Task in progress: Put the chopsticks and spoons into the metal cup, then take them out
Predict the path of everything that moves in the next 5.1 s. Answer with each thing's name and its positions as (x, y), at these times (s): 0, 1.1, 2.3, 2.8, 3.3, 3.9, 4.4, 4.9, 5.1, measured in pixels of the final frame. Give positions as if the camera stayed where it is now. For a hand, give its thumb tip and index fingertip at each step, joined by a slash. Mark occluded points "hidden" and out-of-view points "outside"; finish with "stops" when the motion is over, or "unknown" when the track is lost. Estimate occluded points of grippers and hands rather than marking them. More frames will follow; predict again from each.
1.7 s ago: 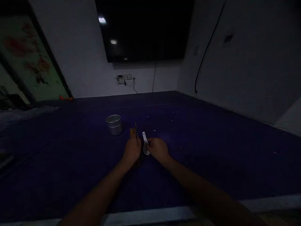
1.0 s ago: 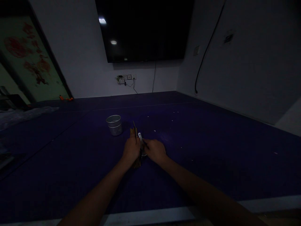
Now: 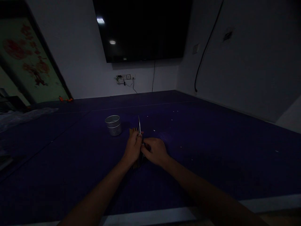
long metal spoon: (140, 132) (151, 136) (147, 134) (147, 135) (147, 137) (151, 135) stops
left hand: (141, 135)/(144, 135) (141, 140)/(140, 136) (146, 141)/(150, 134) (146, 142)/(150, 135) (146, 141)/(148, 135) (150, 149)/(150, 136) (150, 151)/(150, 136) (151, 154)/(150, 137) (152, 153)/(150, 138)
right hand: (142, 146)/(143, 150) (151, 135)/(149, 141) (148, 137)/(146, 141) (148, 138)/(146, 142) (150, 138)/(149, 144) (151, 137)/(150, 142) (150, 135)/(148, 140) stops

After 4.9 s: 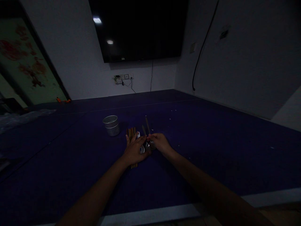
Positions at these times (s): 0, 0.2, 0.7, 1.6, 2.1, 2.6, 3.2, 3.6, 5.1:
long metal spoon: (150, 134) (151, 134) (151, 137) (149, 140) stops
left hand: (150, 154)/(149, 137) (150, 152)/(149, 137) (150, 151)/(149, 139) (150, 150)/(147, 139) (145, 142)/(145, 135) (135, 140)/(131, 141) (135, 141)/(132, 143) (134, 142)/(132, 143) (134, 138)/(132, 140)
right hand: (149, 134)/(146, 140) (150, 134)/(148, 139) (150, 138)/(151, 143) (150, 141)/(150, 144) (149, 141)/(149, 144) stops

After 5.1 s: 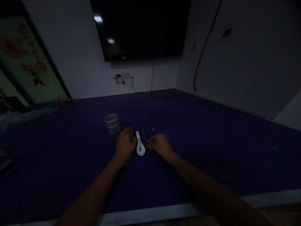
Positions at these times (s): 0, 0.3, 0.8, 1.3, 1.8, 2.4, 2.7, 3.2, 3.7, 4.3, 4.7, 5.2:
white ceramic spoon: (140, 145) (140, 144) (139, 143) (135, 142) (134, 141) (135, 142) (135, 141) (135, 142) (132, 133) stops
short metal spoon: (146, 141) (146, 141) (146, 141) (146, 141) (146, 141) (146, 141) (146, 141) (146, 141) (146, 141) (144, 136) (143, 138) (141, 137)
left hand: (134, 137)/(133, 139) (146, 141)/(137, 146) (144, 144)/(137, 144) (139, 143)/(133, 142) (138, 141)/(131, 141) (138, 141)/(132, 141) (137, 139)/(133, 141) (137, 138)/(132, 139) (144, 144)/(143, 141) (147, 148)/(150, 142) (145, 147)/(148, 142) (143, 147)/(146, 144)

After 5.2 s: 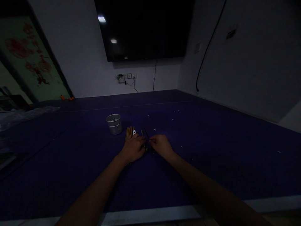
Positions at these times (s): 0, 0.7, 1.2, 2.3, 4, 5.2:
metal cup: (114, 124) (114, 124) (114, 124) (114, 124) (156, 124) (165, 127)
left hand: (145, 148)/(148, 144) (144, 148)/(148, 146) (139, 140)/(141, 138) (121, 129)/(104, 123) unknown
right hand: (151, 141)/(148, 142) (149, 142)/(145, 141) (148, 142)/(145, 139) (156, 132)/(154, 130) (150, 135)/(161, 117) (157, 136)/(168, 123)

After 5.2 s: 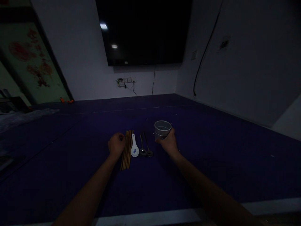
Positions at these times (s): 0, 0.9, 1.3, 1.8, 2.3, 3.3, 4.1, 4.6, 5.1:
right hand: (155, 139)/(166, 127) (155, 139)/(169, 123) (154, 138)/(171, 122) (155, 131)/(177, 118) (144, 145)/(146, 147) stops

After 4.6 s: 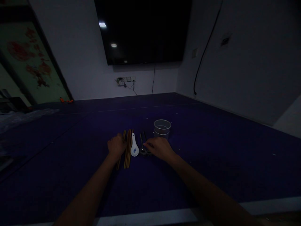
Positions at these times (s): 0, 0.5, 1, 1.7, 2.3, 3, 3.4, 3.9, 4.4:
pair of wooden chopsticks: (121, 149) (121, 150) (120, 149) (119, 149) (119, 148) (136, 134) (141, 136) (152, 130) (155, 128)
left hand: (124, 142)/(121, 140) (124, 142)/(121, 140) (122, 141)/(122, 139) (122, 140)/(123, 140) (121, 142)/(123, 140) (134, 138)/(140, 137) (138, 140)/(144, 139) (137, 137)/(137, 132) (137, 138)/(139, 132)
right hand: (145, 144)/(147, 146) (145, 144)/(147, 147) (145, 144)/(147, 147) (145, 144)/(147, 147) (145, 145)/(146, 147) (145, 137)/(143, 130) (149, 131)/(146, 132) (160, 124)/(158, 128) (162, 123)/(160, 126)

